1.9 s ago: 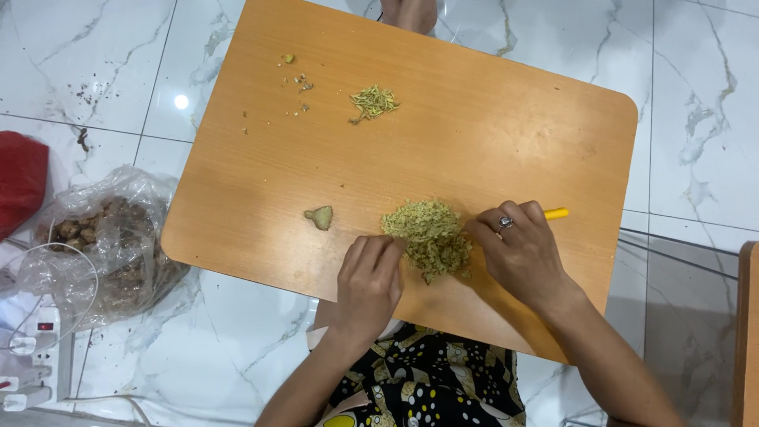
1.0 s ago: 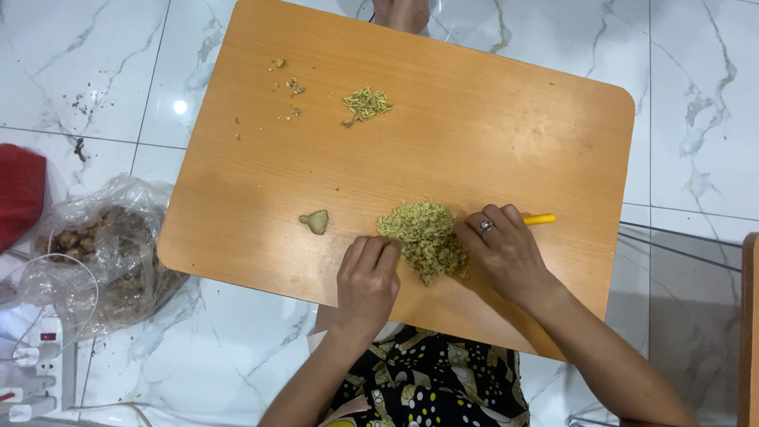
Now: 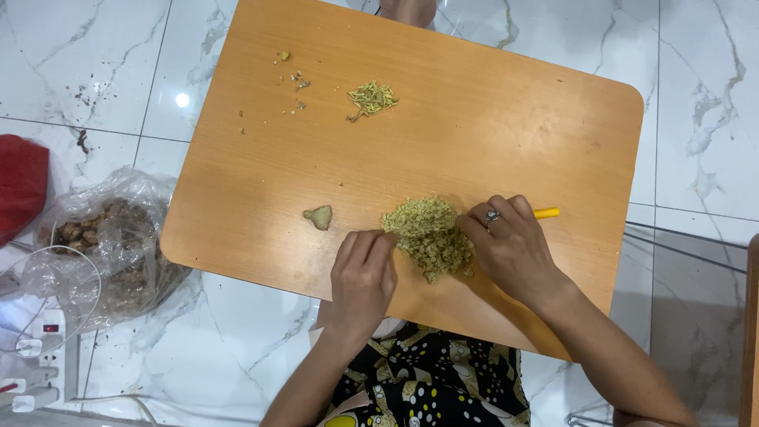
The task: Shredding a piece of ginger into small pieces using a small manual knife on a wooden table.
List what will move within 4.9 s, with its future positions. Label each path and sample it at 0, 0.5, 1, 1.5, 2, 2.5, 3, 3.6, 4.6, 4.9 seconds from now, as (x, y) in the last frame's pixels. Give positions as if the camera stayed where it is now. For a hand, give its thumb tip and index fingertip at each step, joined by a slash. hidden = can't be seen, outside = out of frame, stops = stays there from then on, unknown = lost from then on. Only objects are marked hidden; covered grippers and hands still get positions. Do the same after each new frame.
small knife with yellow handle: (474, 225) (475, 228) (475, 229) (471, 231) (479, 236) (478, 238) (480, 237) (478, 245) (485, 242) (483, 251)
left hand: (386, 241)/(397, 240) (388, 243)/(401, 244) (391, 239)/(398, 242) (386, 240)/(399, 241) (390, 249)/(405, 251) (389, 246)/(401, 249) (387, 250)/(401, 249) (394, 254)/(403, 255) (394, 250)/(403, 250) (392, 267)/(402, 251)
right hand: (474, 215)/(462, 229) (476, 220)/(464, 231) (469, 221)/(457, 229) (471, 221)/(461, 228) (477, 227)/(467, 238) (470, 229)/(461, 238) (481, 228)/(469, 239) (475, 241)/(462, 247) (489, 234)/(476, 244) (481, 255)/(468, 245)

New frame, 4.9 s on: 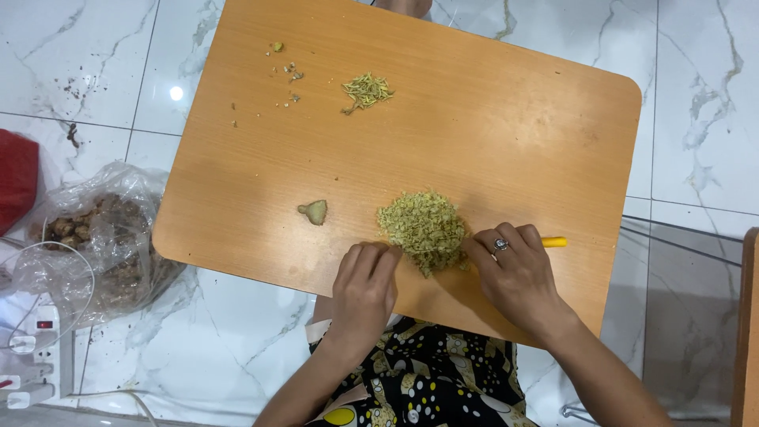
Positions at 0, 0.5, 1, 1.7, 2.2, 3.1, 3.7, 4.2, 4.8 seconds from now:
small knife with yellow handle: (480, 246) (477, 245) (477, 245) (482, 251) (482, 249) (481, 262) (481, 255) (484, 264) (473, 267)
left hand: (388, 262)/(399, 246) (391, 248)/(403, 250) (396, 247)/(402, 252) (399, 256)/(405, 249) (403, 249)/(409, 253) (403, 256)/(406, 250) (395, 248)/(410, 250) stops
right hand: (478, 250)/(466, 240) (477, 239)/(462, 242) (474, 240)/(459, 243) (481, 259)/(467, 245) (479, 245)/(465, 250) (483, 266)/(469, 254) (482, 253)/(465, 253) (489, 257)/(470, 263) (475, 256)/(461, 267)

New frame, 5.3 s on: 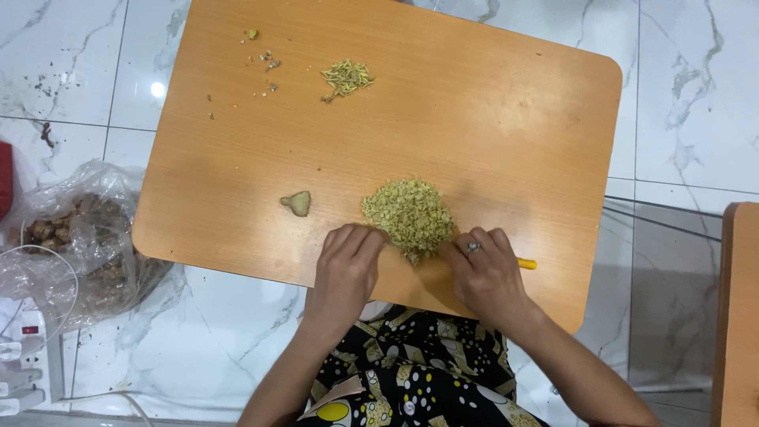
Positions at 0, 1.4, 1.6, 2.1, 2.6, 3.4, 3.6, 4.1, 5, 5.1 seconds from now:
left hand: (377, 237)/(388, 240) (391, 251)/(395, 253) (389, 250)/(393, 255) (381, 236)/(388, 241) (380, 237)/(385, 241) (380, 235)/(386, 242) (381, 248)/(386, 241) (381, 240)/(385, 245) stops
right hand: (460, 242)/(441, 249) (473, 256)/(455, 263) (470, 252)/(450, 259) (460, 234)/(442, 242) (463, 247)/(445, 257) (464, 246)/(442, 253) (466, 263)/(447, 250) (463, 248)/(445, 257) (457, 242)/(443, 249) (462, 241)/(441, 251)

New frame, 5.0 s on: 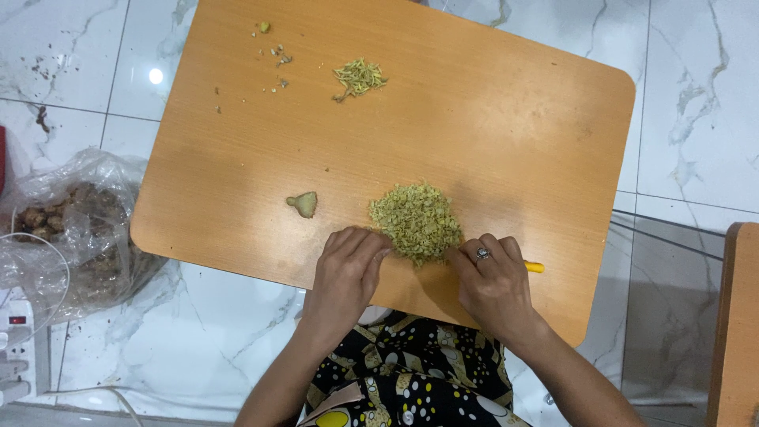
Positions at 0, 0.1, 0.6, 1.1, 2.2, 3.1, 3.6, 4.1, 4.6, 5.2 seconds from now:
small knife with yellow handle: (466, 259) (466, 260) (469, 240) (475, 249) (487, 245) (476, 245) (478, 248) (488, 239) (484, 242) (485, 245)
left hand: (386, 247)/(390, 252) (387, 249)/(394, 254) (389, 240)/(394, 245) (395, 250)/(401, 255) (393, 252)/(400, 257) (397, 255)/(406, 261) (399, 255)/(409, 261) (406, 246)/(414, 252) (401, 245)/(411, 251) (408, 245)/(411, 252)
right hand: (464, 250)/(449, 257) (469, 249)/(448, 258) (468, 233)/(450, 240) (476, 239)/(458, 248) (490, 236)/(465, 248) (476, 236)/(464, 247) (480, 237)/(467, 249) (480, 230)/(477, 241) (484, 231)/(469, 238) (484, 235)/(470, 243)

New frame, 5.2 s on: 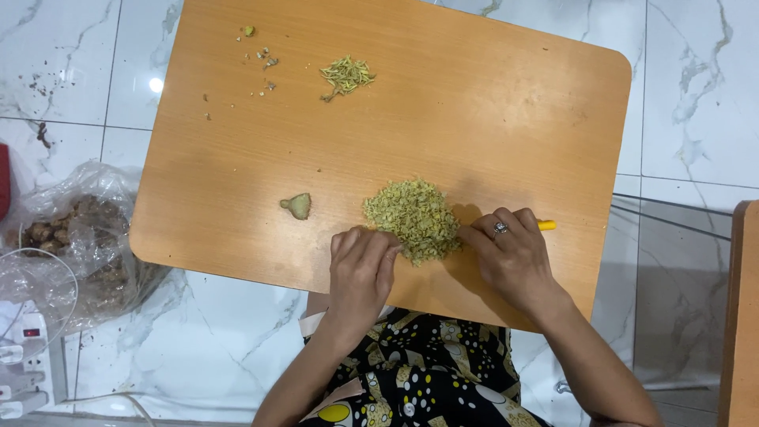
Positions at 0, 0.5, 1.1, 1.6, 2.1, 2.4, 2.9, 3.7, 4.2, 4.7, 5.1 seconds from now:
small knife with yellow handle: (476, 236) (473, 233) (466, 233) (473, 236) (467, 228) (466, 228) (463, 235) (464, 219) (464, 220) (462, 227) (467, 212)
left hand: (398, 240)/(401, 247) (393, 236)/(391, 243) (385, 237)/(390, 246) (391, 243)/(391, 250) (387, 234)/(387, 239) (388, 233)/(388, 239) (384, 235)/(386, 244) (386, 229)/(386, 236) (380, 231)/(385, 240) (378, 233)/(383, 245) (382, 228)/(387, 236)
right hand: (475, 226)/(462, 234) (470, 220)/(455, 230) (465, 220)/(452, 232) (474, 225)/(460, 239) (466, 214)/(455, 227) (462, 216)/(452, 224) (461, 225)/(447, 233) (461, 208)/(450, 219) (454, 206)/(445, 216) (459, 220)/(446, 226) (465, 196)/(456, 211)

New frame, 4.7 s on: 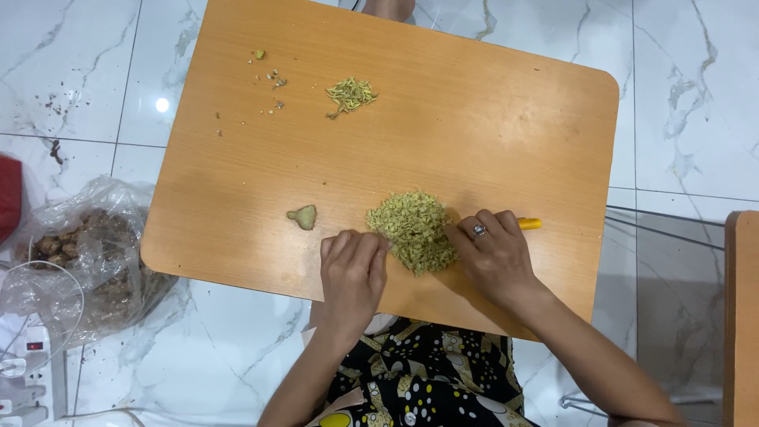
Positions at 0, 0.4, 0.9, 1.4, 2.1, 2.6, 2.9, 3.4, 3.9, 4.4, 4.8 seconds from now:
small knife with yellow handle: (464, 234) (468, 219) (461, 216) (460, 217) (442, 198) (421, 179) (419, 185) (420, 186) (430, 190) stops
left hand: (383, 240)/(388, 251) (387, 234)/(392, 241) (386, 235)/(389, 241) (384, 232)/(386, 246) (364, 234)/(369, 239) (366, 239)/(370, 243) (365, 237)/(374, 244) (360, 237)/(368, 245) (369, 246)/(374, 251) (369, 244)/(375, 249) (363, 242)/(373, 251)
right hand: (460, 227)/(448, 233) (466, 203)/(457, 218) (461, 206)/(448, 218) (459, 206)/(445, 217) (439, 188)/(432, 201) (410, 180)/(410, 190) (407, 185)/(414, 193) (409, 183)/(416, 193) (423, 188)/(423, 200) (413, 197)/(420, 203) (419, 195)/(421, 204)

